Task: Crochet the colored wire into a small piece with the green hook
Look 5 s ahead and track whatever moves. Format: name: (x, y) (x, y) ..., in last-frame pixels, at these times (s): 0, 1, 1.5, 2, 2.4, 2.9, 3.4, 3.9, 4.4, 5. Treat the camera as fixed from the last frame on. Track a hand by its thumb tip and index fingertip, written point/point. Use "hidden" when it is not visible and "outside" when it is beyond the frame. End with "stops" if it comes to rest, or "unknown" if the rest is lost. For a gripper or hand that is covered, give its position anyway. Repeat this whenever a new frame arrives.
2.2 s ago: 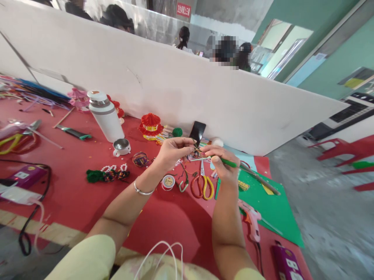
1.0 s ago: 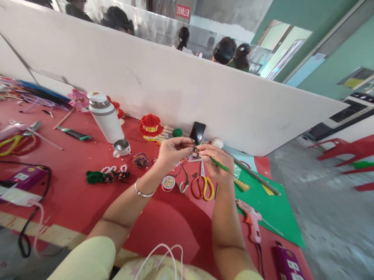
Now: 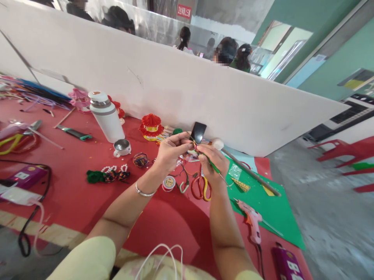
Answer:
green crochet hook: (210, 163) (212, 163) (210, 164) (210, 164) (210, 160) (209, 161) (209, 162) (204, 165) (202, 169) (206, 161)
left hand: (195, 145)/(191, 135) (195, 145)/(191, 135) (192, 140)/(190, 136) (192, 142)/(189, 135) (190, 142)/(188, 135) (190, 141)/(189, 134) (190, 141)/(190, 135) (189, 141)/(188, 135) (189, 140)/(187, 134) (193, 143)/(191, 133)
right hand: (198, 156)/(195, 148) (199, 157)/(196, 149) (196, 157)/(193, 149) (195, 159)/(193, 151) (198, 157)/(194, 149) (197, 157)/(193, 149) (196, 157)/(193, 150) (192, 158)/(190, 151) (189, 158)/(187, 151) (195, 157)/(192, 149)

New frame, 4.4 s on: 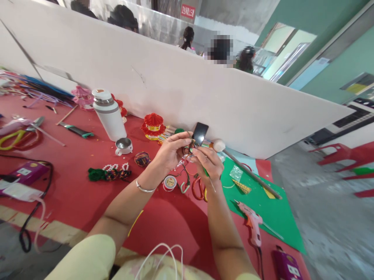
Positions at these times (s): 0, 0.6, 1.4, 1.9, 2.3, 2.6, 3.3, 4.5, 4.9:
green crochet hook: (205, 170) (209, 162) (210, 161) (211, 160) (213, 160) (214, 160) (212, 160) (213, 160) (215, 161)
right hand: (192, 159)/(190, 151) (198, 158)/(196, 150) (200, 156)/(196, 148) (201, 156)/(195, 150) (204, 156)/(198, 149) stops

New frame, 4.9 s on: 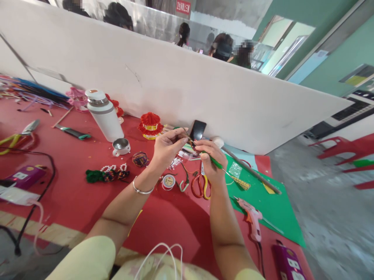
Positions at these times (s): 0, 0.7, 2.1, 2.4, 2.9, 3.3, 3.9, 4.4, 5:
green crochet hook: (211, 159) (212, 157) (213, 158) (211, 159) (205, 160) (204, 161) (204, 161) (207, 161) (207, 162)
right hand: (200, 154)/(194, 148) (201, 152)/(195, 147) (203, 154)/(195, 150) (200, 154)/(194, 149) (194, 155)/(189, 150) (192, 158)/(187, 151) stops

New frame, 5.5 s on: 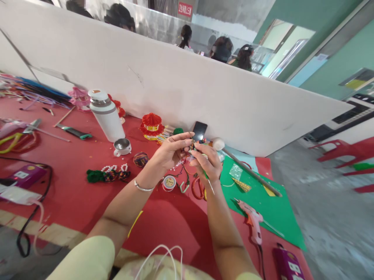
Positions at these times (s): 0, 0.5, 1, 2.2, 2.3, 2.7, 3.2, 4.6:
green crochet hook: (205, 172) (208, 162) (207, 164) (209, 163) (210, 164) (212, 164) (212, 165) (210, 156)
left hand: (193, 141)/(193, 135) (195, 143)/(193, 133) (197, 145)/(194, 130) (192, 146)/(191, 138) (191, 147)/(191, 139) (189, 149)/(190, 140) (187, 149)/(189, 140) (194, 145)/(193, 135)
right hand: (191, 163)/(191, 152) (197, 159)/(195, 149) (195, 159)/(195, 149) (197, 161)/(192, 156) (196, 161)/(191, 157) (198, 161)/(193, 157) (197, 162)/(191, 157) (203, 148)/(192, 143)

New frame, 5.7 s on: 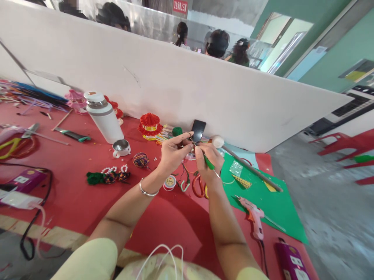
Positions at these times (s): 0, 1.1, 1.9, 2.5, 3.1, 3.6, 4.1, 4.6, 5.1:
green crochet hook: (206, 159) (207, 160) (214, 159) (214, 158) (215, 156) (215, 155) (215, 156) (214, 156) (211, 157)
left hand: (197, 146)/(194, 134) (186, 147)/(187, 142) (189, 148)/(188, 143) (191, 147)/(192, 141) (193, 146)/(196, 136) (193, 145)/(192, 135) (193, 144)/(192, 136) (192, 144)/(190, 134) (195, 146)/(192, 129)
right hand: (197, 150)/(193, 151) (196, 159)/(194, 149) (202, 154)/(196, 150) (203, 152)/(195, 153) (210, 147)/(199, 151) (207, 145)/(198, 149) (206, 146)/(196, 149) (204, 147)/(195, 149) (203, 148)/(196, 151)

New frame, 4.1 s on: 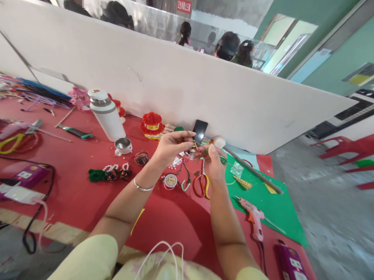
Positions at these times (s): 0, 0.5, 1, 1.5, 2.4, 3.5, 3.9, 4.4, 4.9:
green crochet hook: (217, 156) (217, 157) (213, 157) (214, 157) (211, 156) (212, 157) (212, 157) (209, 160) (210, 160)
left hand: (196, 144)/(195, 135) (195, 144)/(193, 134) (198, 146)/(195, 129) (197, 147)/(196, 129) (195, 147)/(195, 134) (187, 152)/(192, 141) (187, 151)/(192, 140) (186, 147)/(189, 138) (188, 146)/(190, 136)
right hand: (209, 146)/(199, 149) (207, 147)/(198, 148) (206, 148)/(199, 150) (206, 149)/(198, 151) (204, 153)/(195, 149) (201, 152)/(194, 154) stops

